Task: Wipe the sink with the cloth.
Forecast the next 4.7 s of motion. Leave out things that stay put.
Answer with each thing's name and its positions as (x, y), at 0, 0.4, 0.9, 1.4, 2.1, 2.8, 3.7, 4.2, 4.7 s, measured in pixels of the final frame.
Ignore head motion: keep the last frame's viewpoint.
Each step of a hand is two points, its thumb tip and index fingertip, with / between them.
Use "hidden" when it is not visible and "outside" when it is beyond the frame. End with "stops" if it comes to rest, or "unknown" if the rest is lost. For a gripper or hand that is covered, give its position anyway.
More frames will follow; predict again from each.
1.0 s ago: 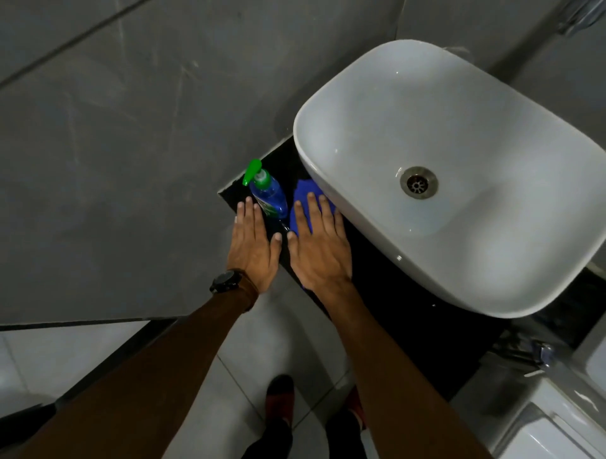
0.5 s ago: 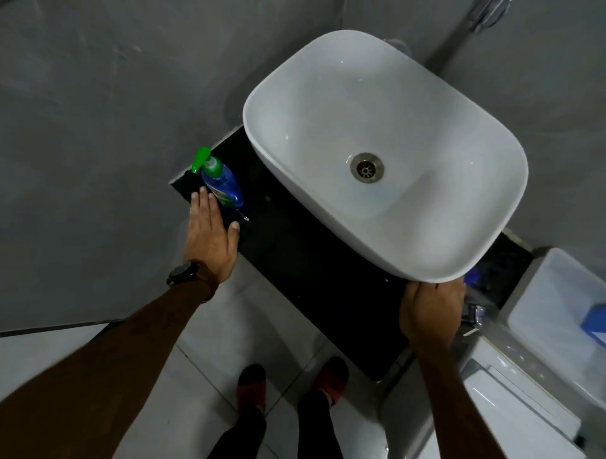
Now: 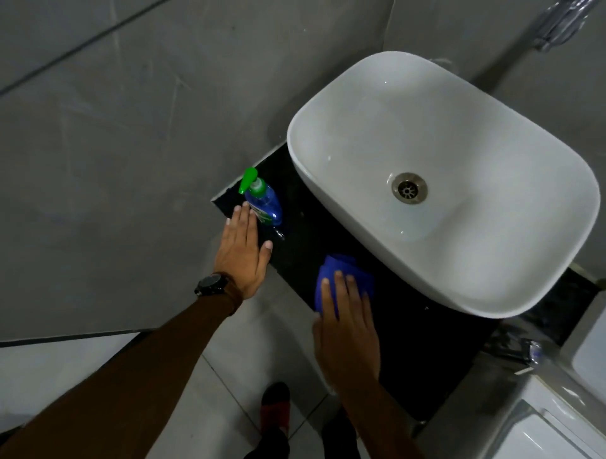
blue cloth: (343, 274) (298, 200) (444, 318) (296, 196) (478, 321) (300, 206) (413, 301) (501, 343) outside
left hand: (268, 241)/(250, 211) (265, 239)/(250, 210) (265, 240)/(250, 210) (266, 240)/(250, 210) (266, 240)/(250, 210) (265, 239)/(249, 210) (277, 265)/(253, 238) (448, 365)/(439, 317) outside/(603, 348)
right hand: (320, 315)/(330, 282) (286, 236)/(297, 205) (405, 341)/(429, 315) (286, 230)/(293, 202) (449, 334)/(470, 314) (285, 239)/(294, 210) (385, 328)/(399, 301) (485, 374)/(498, 350) outside

